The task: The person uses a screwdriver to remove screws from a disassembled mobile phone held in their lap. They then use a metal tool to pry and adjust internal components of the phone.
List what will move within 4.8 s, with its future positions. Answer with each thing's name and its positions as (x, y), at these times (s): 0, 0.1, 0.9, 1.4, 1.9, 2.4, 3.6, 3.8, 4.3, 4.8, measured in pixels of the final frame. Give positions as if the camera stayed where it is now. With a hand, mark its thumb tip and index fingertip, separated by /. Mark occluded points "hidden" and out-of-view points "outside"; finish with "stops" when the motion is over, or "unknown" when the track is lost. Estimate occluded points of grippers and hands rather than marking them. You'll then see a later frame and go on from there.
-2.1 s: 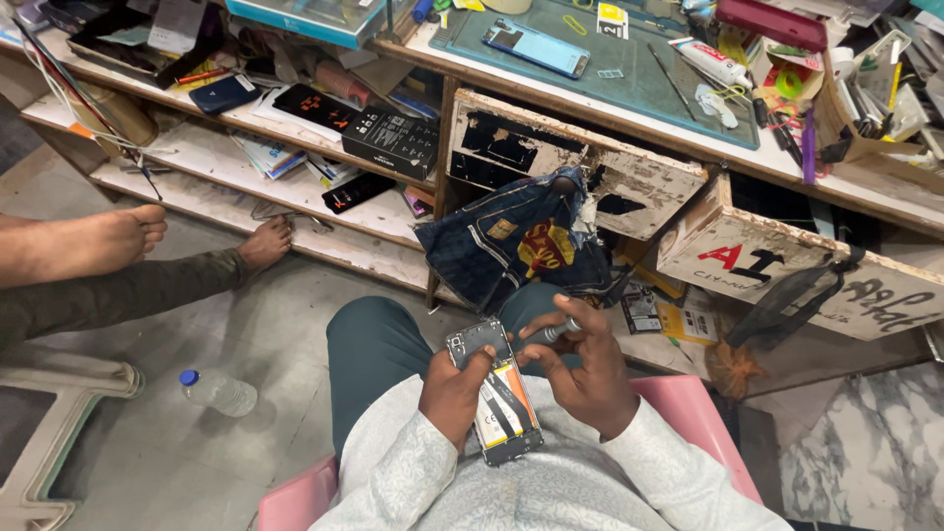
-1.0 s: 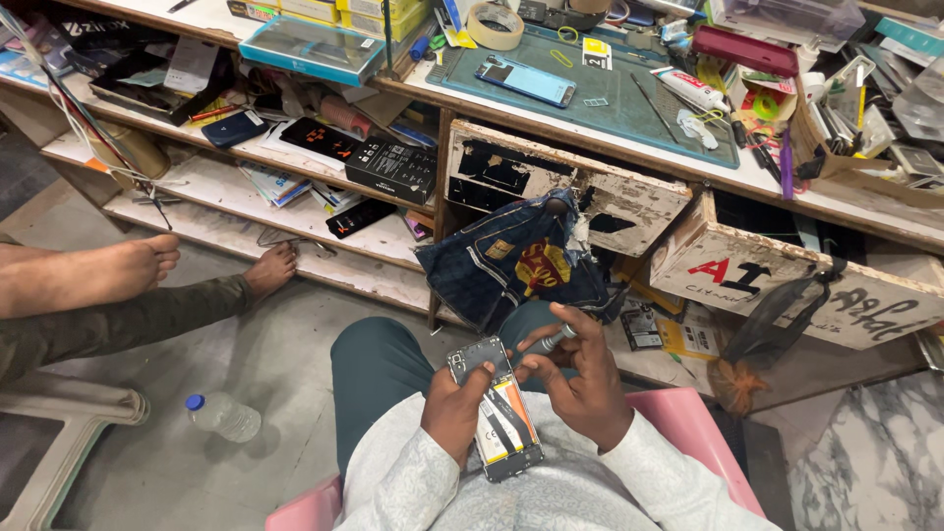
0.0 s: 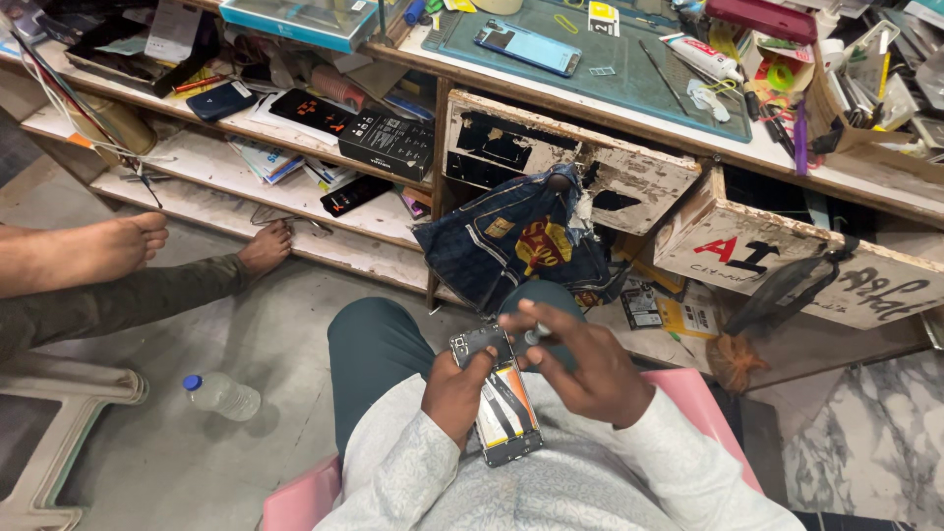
silver precision screwdriver: (533, 336) (533, 338) (532, 342) (527, 347) (532, 340) (526, 348) (551, 316) (550, 316) (551, 315) (556, 311)
left hand: (491, 351)/(506, 347) (490, 352)/(506, 347) (491, 356)/(501, 357) (487, 356)/(500, 357) (491, 357)/(502, 357) (492, 356)/(502, 357) (503, 363)/(515, 355) (503, 363)/(509, 360) (502, 362)/(514, 354) (463, 334)/(516, 336)
right hand: (532, 356)/(528, 305) (536, 357)/(525, 309) (526, 370)/(523, 321) (524, 365)/(514, 325) (519, 372)/(524, 317) (513, 369)/(512, 324) (530, 328)/(560, 279) (531, 328)/(558, 279) (531, 327)/(558, 276) (537, 319)/(566, 269)

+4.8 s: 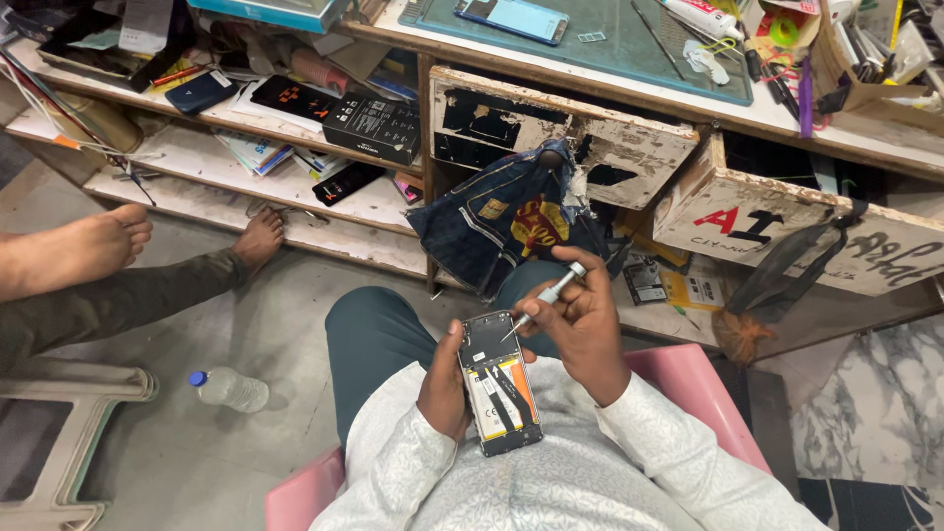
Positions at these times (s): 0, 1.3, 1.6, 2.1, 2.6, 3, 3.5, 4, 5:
opened phone with exposed battery: (499, 383) (497, 383) (497, 386) (499, 385) (497, 384) (501, 385) (500, 387) (495, 384) (499, 329)
silver precision screwdriver: (549, 295) (525, 327) (515, 327) (516, 331) (513, 329) (517, 329) (513, 335) (512, 329) (574, 280)
left hand: (455, 323)/(510, 321) (479, 333)/(493, 333) (476, 334)/(491, 336) (478, 336)/(490, 335) (476, 336)/(493, 334) (481, 337)/(495, 337) (479, 338)/(496, 335) (472, 339)/(487, 335) (361, 337)/(477, 290)
right hand: (529, 304)/(557, 251) (506, 345)/(518, 291) (514, 350)/(506, 298) (498, 352)/(504, 305) (500, 349)/(496, 304) (499, 363)/(501, 303) (494, 357)/(501, 308) (502, 349)/(488, 305) (557, 295)/(549, 311)

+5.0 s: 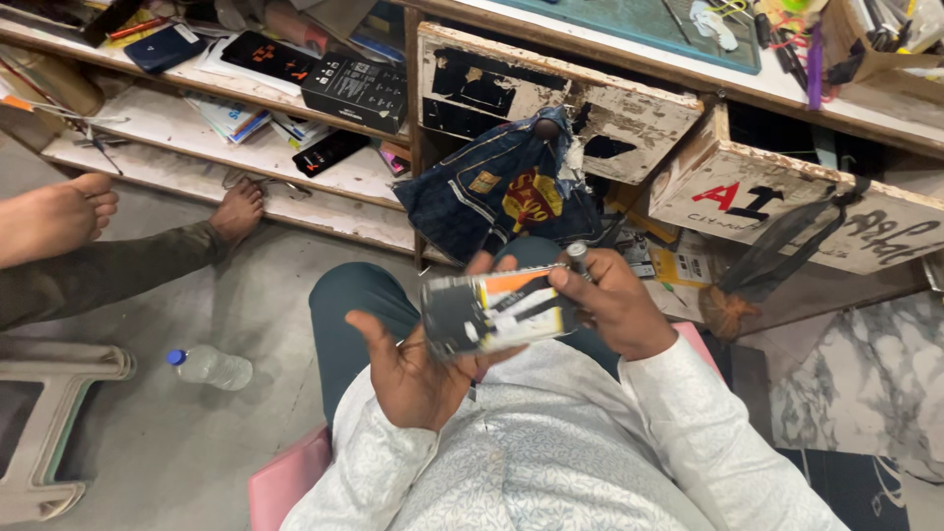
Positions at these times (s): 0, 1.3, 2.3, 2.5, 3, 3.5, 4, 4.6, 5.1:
opened phone with exposed battery: (499, 310) (487, 372) stops
silver precision screwdriver: (577, 261) (560, 272) (558, 274) (556, 276) (528, 296) (545, 286) (537, 288) (538, 281) (535, 280)
left hand: (354, 317)/(477, 269) (424, 304)/(512, 285) (419, 300)/(513, 293) (418, 302)/(512, 294) (427, 306)/(510, 311) (427, 304)/(511, 299) stops
right hand: (559, 276)/(549, 292) (545, 292)/(575, 228) (537, 293)/(566, 233) (535, 295)/(563, 237) (513, 332)/(518, 281) (531, 294)/(537, 247) (559, 305)/(533, 249) (541, 290)/(535, 239) (536, 296)/(530, 244)

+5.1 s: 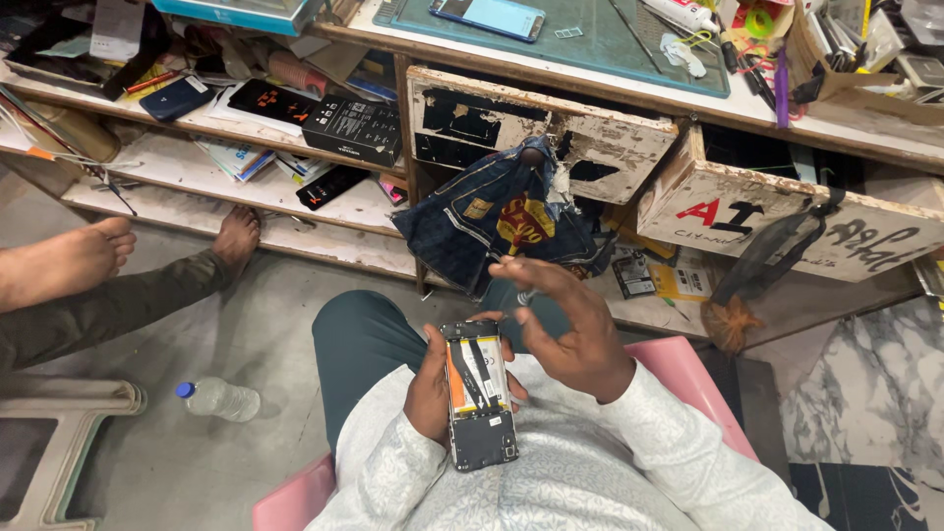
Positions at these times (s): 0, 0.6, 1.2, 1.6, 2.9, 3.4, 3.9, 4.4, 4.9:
opened phone with exposed battery: (479, 395) (478, 391) (487, 345) (484, 353) (474, 328) (472, 324) (473, 323) (479, 331) (482, 338)
silver precision screwdriver: (521, 299) (519, 298) (519, 256) (512, 257) (508, 238) (501, 238) (570, 168) (648, 15) (655, 12)
left hand: (422, 324)/(498, 317) (419, 324)/(493, 313) (433, 284)/(498, 275) (424, 292)/(494, 282) (427, 275)/(483, 275) (423, 272)/(482, 270) (420, 269)/(482, 267) (429, 274)/(490, 270) (434, 279)/(494, 277)
right hand: (524, 314)/(513, 265) (528, 313)/(510, 265) (516, 271)/(508, 213) (499, 276)/(503, 215) (496, 256)/(500, 206) (507, 256)/(504, 204) (558, 184)/(593, 130) (630, 17)/(646, 11) (635, 15)/(647, 9)

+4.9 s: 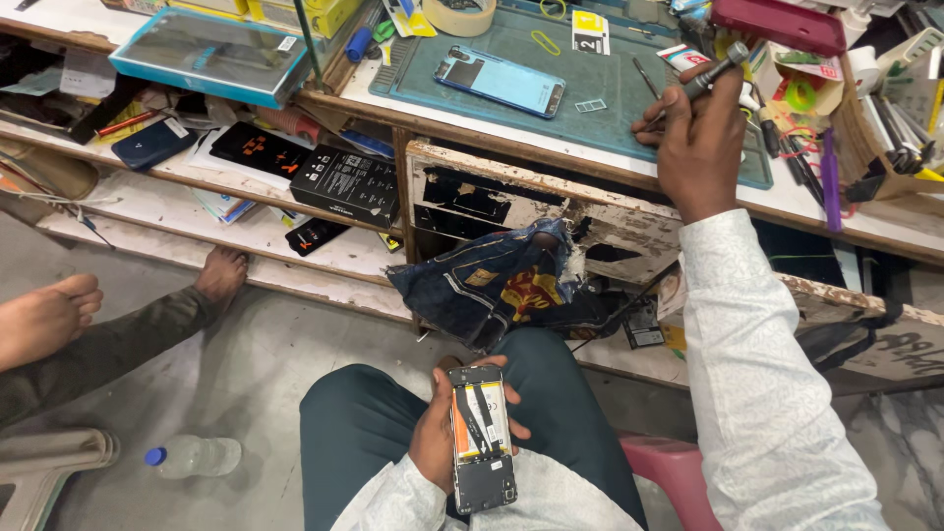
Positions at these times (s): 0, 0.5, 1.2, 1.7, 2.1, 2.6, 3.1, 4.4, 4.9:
silver precision screwdriver: (698, 84) (628, 223) (506, 351) (504, 353) (496, 374) (496, 365) (501, 362) (500, 357) (495, 352)
left hand: (431, 368)/(498, 361) (420, 369)/(501, 359) (416, 376)/(496, 380) (414, 378)/(487, 372) (422, 378)/(500, 389) (419, 377)/(501, 394) (418, 376)/(500, 405) (432, 370)/(505, 399) (419, 370)/(487, 367)
right hand: (674, 86)/(688, 79) (593, 239)/(608, 211) (494, 374)/(514, 318) (490, 375)/(510, 323) (486, 390)/(486, 350) (491, 379)/(484, 340) (489, 376)/(488, 323) (514, 361)/(488, 323) (515, 360)/(492, 321)

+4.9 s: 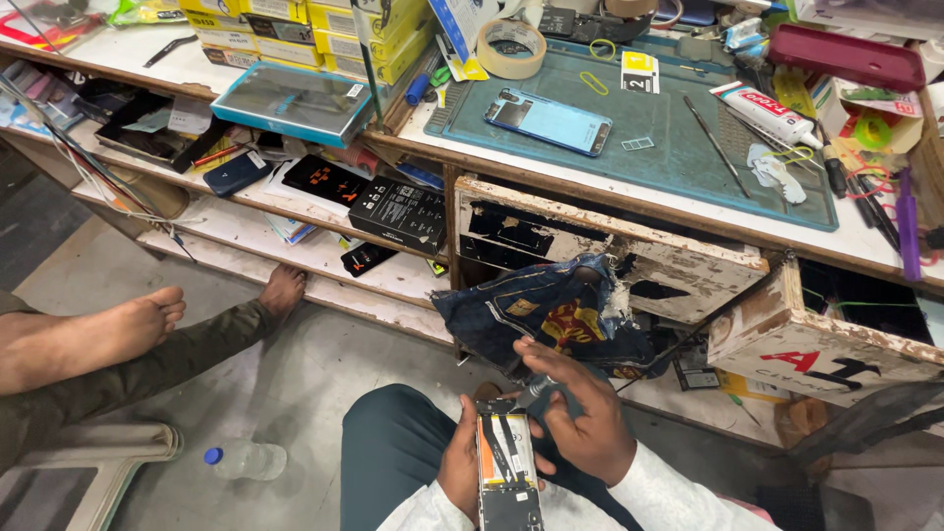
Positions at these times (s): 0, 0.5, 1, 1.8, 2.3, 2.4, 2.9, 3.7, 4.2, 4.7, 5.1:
opened phone with exposed battery: (507, 469) (513, 478) (512, 477) (513, 476) (522, 481) (523, 484) stops
silver precision screwdriver: (533, 388) (535, 390) (535, 391) (556, 370) (772, 130) (766, 129) (777, 131) (549, 394) (543, 413) (541, 403) (544, 403)
left hand: (458, 398)/(525, 400) (468, 403)/(543, 437) (463, 404)/(525, 406) (460, 402)/(536, 406) (472, 401)/(548, 404) (473, 403)/(549, 405) (478, 408)/(552, 409) (472, 411)/(553, 434) (474, 410)/(554, 442) (476, 409)/(559, 451) (474, 408)/(556, 452)
right hand: (553, 397)/(531, 356) (548, 399)/(530, 358) (553, 397)/(533, 358) (558, 380)/(582, 312) (750, 126)/(764, 127) (746, 119)/(761, 125) (780, 111)/(782, 110) (536, 411)/(551, 358) (528, 428)/(534, 385) (539, 424)/(526, 373) (549, 410)/(535, 363)

